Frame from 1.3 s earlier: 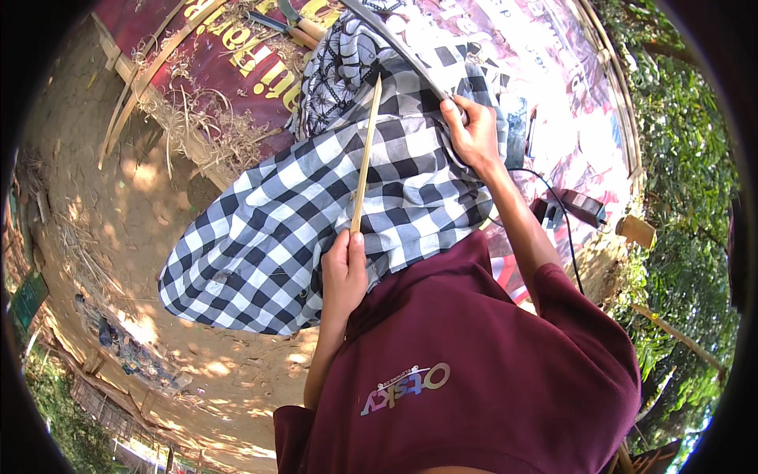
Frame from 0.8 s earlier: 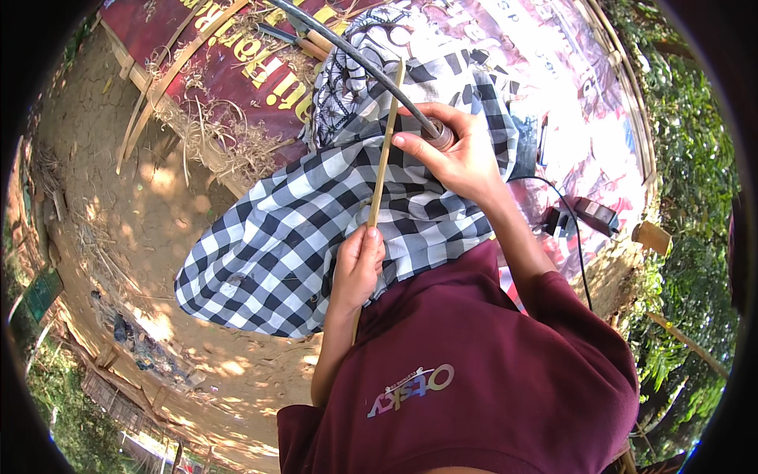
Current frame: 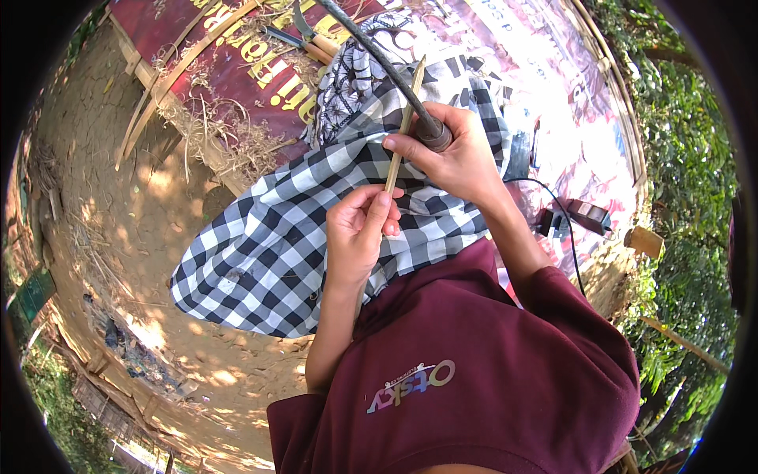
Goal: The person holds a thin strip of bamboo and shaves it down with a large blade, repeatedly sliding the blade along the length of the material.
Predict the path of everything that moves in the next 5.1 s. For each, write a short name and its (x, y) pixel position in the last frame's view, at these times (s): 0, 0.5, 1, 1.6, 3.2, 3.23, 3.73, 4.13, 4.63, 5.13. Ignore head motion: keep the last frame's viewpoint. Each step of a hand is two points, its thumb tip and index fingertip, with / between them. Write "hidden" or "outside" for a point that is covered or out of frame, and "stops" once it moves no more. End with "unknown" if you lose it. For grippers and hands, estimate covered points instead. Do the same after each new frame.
thin bamboo strip: (392, 175) (395, 178) (409, 156) (403, 171) (397, 197) (394, 198) (371, 240) (350, 244) (412, 160) (404, 175)
large machete blade: (379, 57) (414, 52) (366, 102) (364, 135) (360, 144) (357, 145) (349, 167) (423, 73) (375, 110) (369, 116)
left hand: (385, 193)/(399, 191) (391, 185)/(400, 185) (409, 163)/(414, 167) (400, 178)/(412, 192) (397, 207)/(398, 225) (394, 210)/(396, 228) (367, 279)/(372, 296) (346, 304)/(356, 321) (408, 171)/(410, 190) (405, 159)/(418, 177)
right hand: (387, 144)/(404, 142) (399, 133)/(407, 136) (423, 140)/(448, 137) (417, 157)/(441, 143) (416, 161)/(439, 147) (415, 160)/(437, 146) (405, 175)/(433, 157) (451, 108)/(459, 124) (432, 145)/(450, 139) (420, 143)/(448, 139)

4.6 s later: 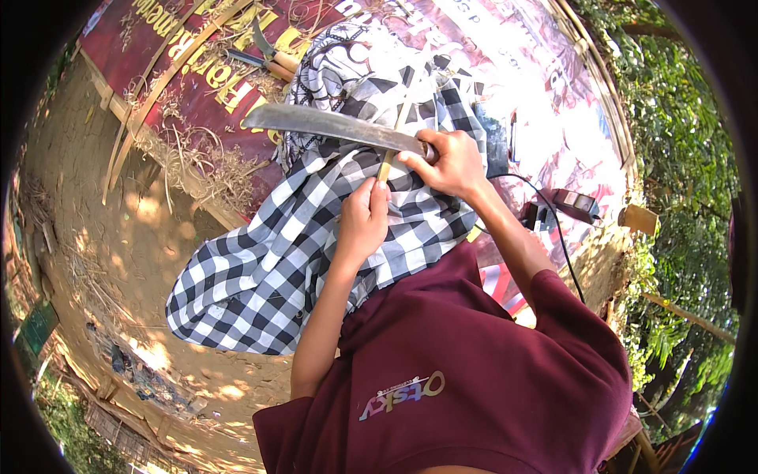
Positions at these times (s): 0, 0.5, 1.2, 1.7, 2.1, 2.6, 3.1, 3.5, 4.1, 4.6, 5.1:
thin bamboo strip: (384, 173) (375, 190) (378, 197) (380, 186) (375, 217) (370, 221) (350, 240) (383, 188) (382, 177) (376, 183) (371, 225)
large machete blade: (341, 127) (336, 134) (338, 121) (333, 146) (341, 118) (338, 134) (362, 85) (338, 137) (336, 160) (333, 149) (342, 122)
left hand: (380, 185)/(384, 203) (375, 173)/(391, 190) (380, 210)/(382, 225) (382, 195)/(382, 209) (375, 237)/(377, 250) (367, 249)/(368, 263) (345, 289)/(353, 304) (377, 200)/(381, 224) (378, 178)/(381, 209) (374, 185)/(378, 214) (365, 244)/(368, 271)
right hand: (401, 156)/(421, 147) (389, 156)/(419, 147) (388, 149)/(414, 145) (385, 164)/(415, 155) (394, 149)/(414, 145) (388, 159)/(414, 151) (407, 126)/(419, 129) (397, 162)/(421, 149) (388, 176)/(420, 159) (381, 170)/(416, 158) (395, 153)/(416, 143)

